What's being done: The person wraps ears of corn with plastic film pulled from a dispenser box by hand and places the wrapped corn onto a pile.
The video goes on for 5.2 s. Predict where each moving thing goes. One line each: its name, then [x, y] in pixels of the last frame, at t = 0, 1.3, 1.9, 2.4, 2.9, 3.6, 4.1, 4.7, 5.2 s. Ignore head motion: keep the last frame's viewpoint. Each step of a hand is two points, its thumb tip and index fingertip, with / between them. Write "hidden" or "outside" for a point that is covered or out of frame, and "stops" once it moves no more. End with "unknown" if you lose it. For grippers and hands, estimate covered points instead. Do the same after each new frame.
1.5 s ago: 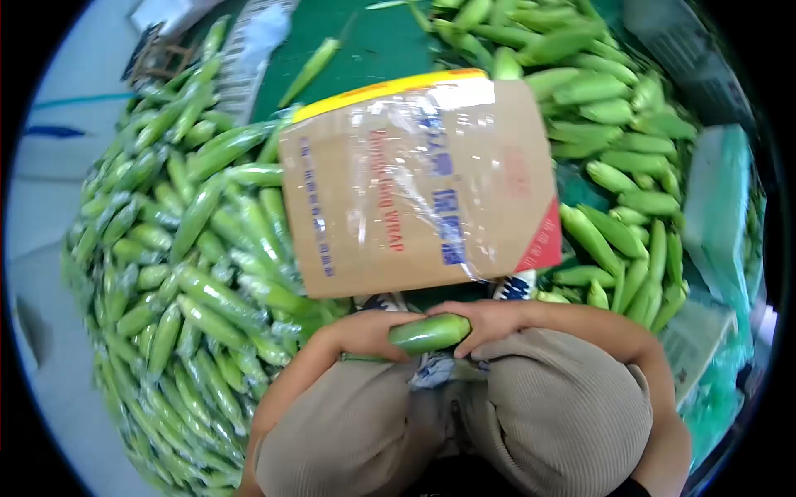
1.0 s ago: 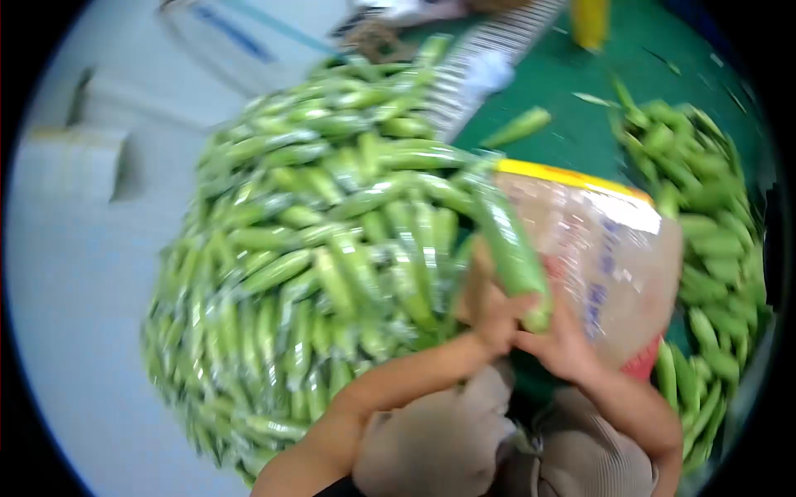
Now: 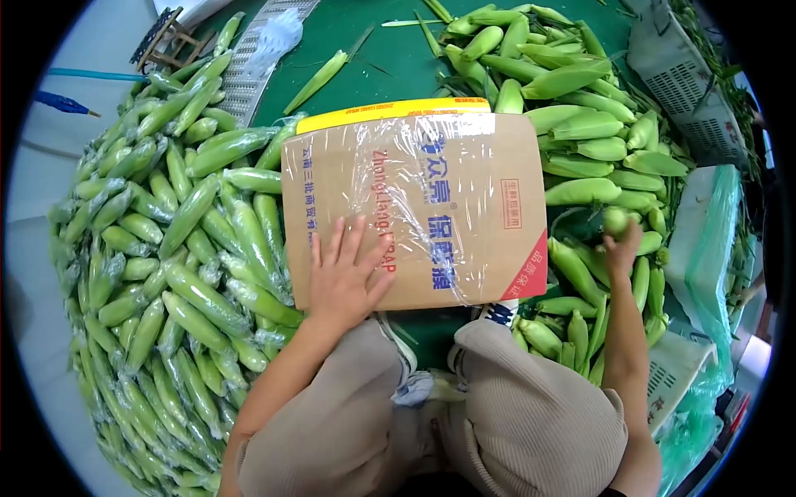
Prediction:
ear of corn: [616, 221] [400, 208] [396, 221] [382, 252] [382, 143] [429, 361] [393, 343] [255, 317] hidden
clear plastic film: [398, 193] [406, 162] [390, 171] [381, 180] [469, 135] [393, 187] [406, 181] stops
left hand: [387, 275]/[380, 239] [383, 241]/[381, 185] [316, 259]/[298, 241] [369, 272]/[364, 249] [375, 152]/[375, 113] [389, 387]/[414, 357] [367, 349]/[384, 309] [327, 376]/[277, 320] [53, 360]/[54, 352]
right hand: [609, 232]/[628, 217] [442, 217]/[451, 185] [452, 240]/[447, 204] [427, 279]/[436, 241] [401, 173]/[409, 114] [382, 220]/[362, 174] [437, 385]/[427, 349] [412, 402]/[386, 339] [471, 412]/[456, 370]

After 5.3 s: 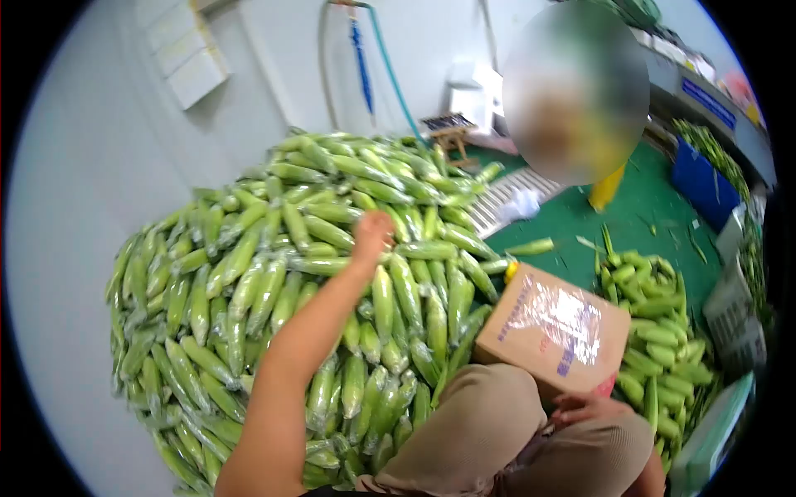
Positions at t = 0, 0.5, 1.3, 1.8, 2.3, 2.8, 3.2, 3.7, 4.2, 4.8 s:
ear of corn: [648, 409] [648, 409] [668, 354] [565, 311] [568, 310] [566, 311] [564, 321] [559, 308] [530, 406] [527, 386]
clear plastic film: [556, 317] [556, 317] [556, 317] [556, 317] [574, 297] [565, 299] [566, 298] [582, 306] [549, 327] [555, 324]
left hand: [387, 217]/[385, 216] [540, 342]/[557, 327] [533, 351]/[541, 322] [556, 317]/[570, 294] [553, 317]/[571, 297] [519, 298]/[518, 295] [556, 316]/[559, 298] [555, 311]/[571, 296] [518, 399]/[525, 399] [525, 363]/[530, 360]
right hand: [563, 419]/[555, 405] [581, 387]/[584, 375] [655, 379]/[674, 360] [599, 341]/[605, 310] [601, 323]/[603, 312] [580, 334]/[593, 312] [575, 325]/[589, 304] [570, 315]/[572, 308] [549, 325]/[546, 304] [542, 414]/[533, 409]

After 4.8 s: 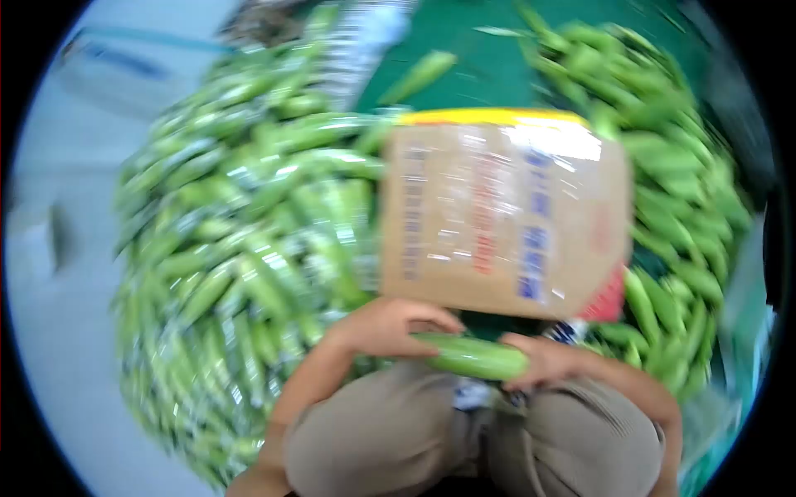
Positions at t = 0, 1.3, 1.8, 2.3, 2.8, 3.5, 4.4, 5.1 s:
ear of corn: hidden [669, 220] [529, 205] [519, 203] [505, 192] [504, 155] [478, 363] [411, 231]
clear plastic film: [498, 199] [498, 199] [498, 199] [500, 153] [500, 153] [560, 144] [505, 184] [505, 184]
left hand: [438, 356]/[456, 327] [464, 258]/[459, 221] [487, 222]/[494, 178] [489, 227]/[500, 177] [435, 227]/[428, 220] [501, 170]/[507, 134] [444, 378]/[481, 346] [475, 270]/[462, 217]
right hand: [504, 393]/[500, 365] [652, 241]/[674, 215] [575, 305]/[557, 267] [542, 215]/[549, 188] [537, 227]/[532, 181] [509, 188]/[514, 142] [512, 397]/[502, 353] [447, 324]/[459, 238]

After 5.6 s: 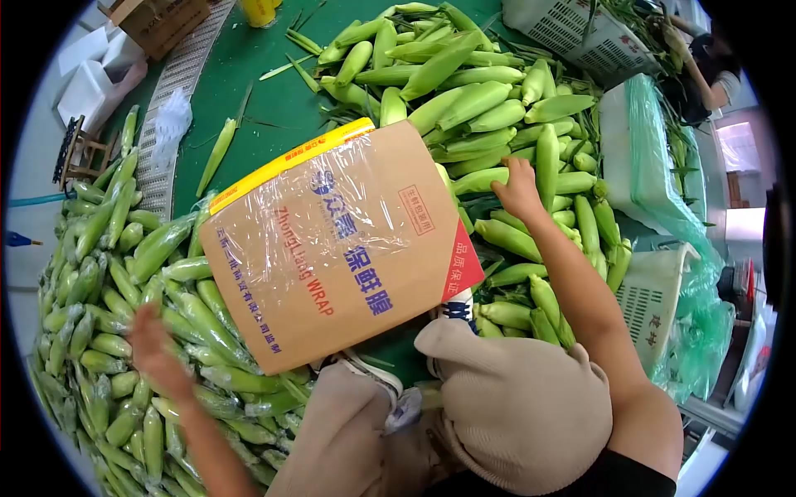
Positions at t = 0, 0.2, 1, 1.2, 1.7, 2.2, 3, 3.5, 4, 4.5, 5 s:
ear of corn: [483, 181] [474, 183] [305, 219] [308, 218] [281, 220] [306, 294] [344, 282] [363, 386] [201, 343] [155, 266] [123, 174]
ear of corn: hidden hidden [476, 164] [476, 164] [476, 164] [476, 164] [476, 164] [476, 164] [476, 164] [476, 164] [484, 114]
clear plastic film: [323, 217] [323, 217] [323, 217] [305, 182] [293, 186] [307, 211] [306, 214] [314, 218] stops
left hand: [168, 312]/[156, 295] [318, 301]/[299, 265] [290, 253]/[277, 213] [287, 252]/[276, 210] [264, 279]/[236, 252] [318, 313]/[301, 285] [334, 305]/[326, 277] [352, 410]/[364, 371] [280, 328]/[267, 288] [59, 342]/[62, 329] [316, 303]/[301, 273]
right hand: [496, 181]/[503, 157] [497, 190]/[491, 168] [415, 243]/[375, 213] [415, 227]/[399, 221] [340, 230]/[314, 188] [353, 300]/[320, 251] [301, 260]/[265, 232] [418, 395]/[408, 373] [297, 361]/[268, 292] [506, 148]/[523, 131] [482, 156]/[502, 121]

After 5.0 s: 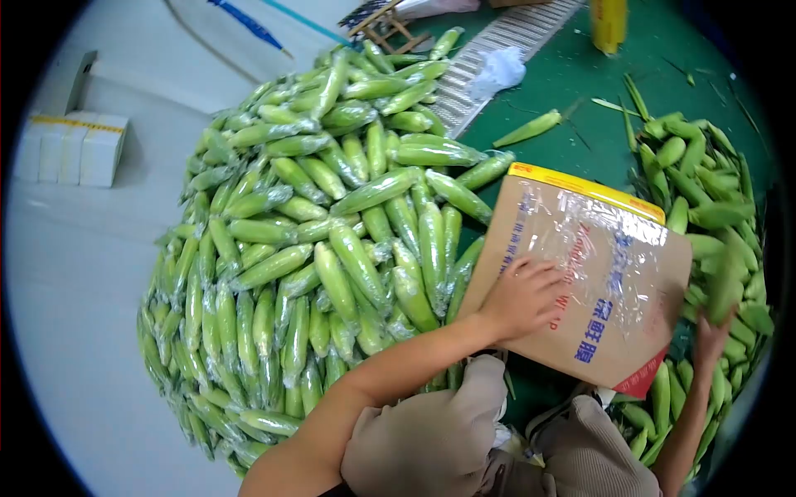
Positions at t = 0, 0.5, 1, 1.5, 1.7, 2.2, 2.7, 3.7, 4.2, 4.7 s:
ear of corn: [725, 281] [592, 264] [587, 258] [594, 248] [568, 302] [592, 226] [555, 384] [487, 148] [504, 126] [504, 126]
ear of corn: [725, 266] [725, 266] [725, 266] [725, 266] [725, 266] [725, 266] [725, 266] [725, 266] [719, 260] [592, 257]
clear plastic film: [591, 255] [591, 255] [594, 219] [594, 219] [585, 246] [637, 227] [575, 266] [587, 252] stops
left hand: [554, 313]/[568, 284] [567, 277]/[587, 234] [571, 277]/[590, 230] [521, 254]/[525, 242] [534, 305]/[541, 284] [599, 251]/[618, 217] [530, 387]/[544, 371] [494, 122]/[501, 129] [548, 217]/[547, 206] [580, 274]/[592, 223]
right hand: [704, 311]/[730, 297] [625, 340]/[642, 286] [604, 292]/[618, 258] [613, 297]/[627, 252] [587, 342]/[594, 296] [603, 263]/[615, 226] [569, 279]/[564, 236] [690, 297]/[706, 277] [728, 284]/[733, 251] [601, 286]/[611, 248]

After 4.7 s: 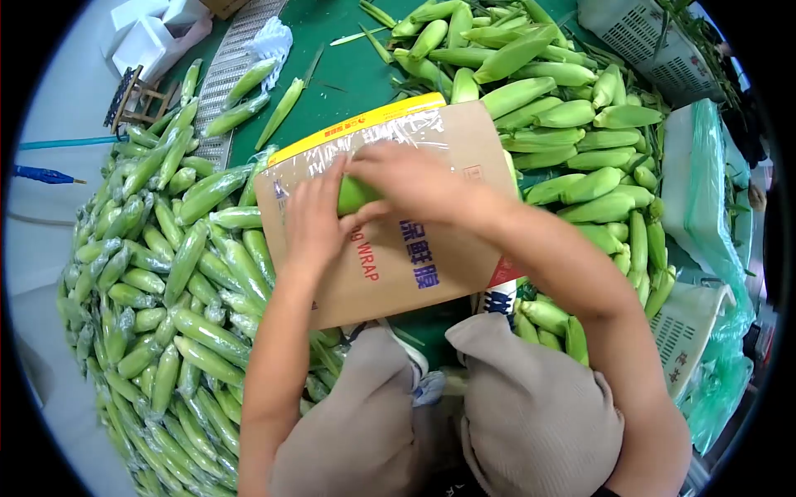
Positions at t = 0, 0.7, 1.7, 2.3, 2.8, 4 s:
ear of corn: [354, 194] [355, 177] [328, 166] [409, 265] [377, 352] [198, 100]
clear plastic film: [373, 143] [348, 144] [430, 124] [366, 188] stops
left hand: [363, 214]/[342, 163] [358, 205]/[343, 154] [299, 122]/[282, 105] [388, 303]/[390, 269] [353, 376]/[375, 330] [367, 246]/[363, 213]
right hand: [371, 217]/[358, 175] [390, 186]/[378, 145] [365, 178]/[347, 128] [351, 223]/[322, 195] [437, 374]/[418, 347] [601, 187]/[606, 156]

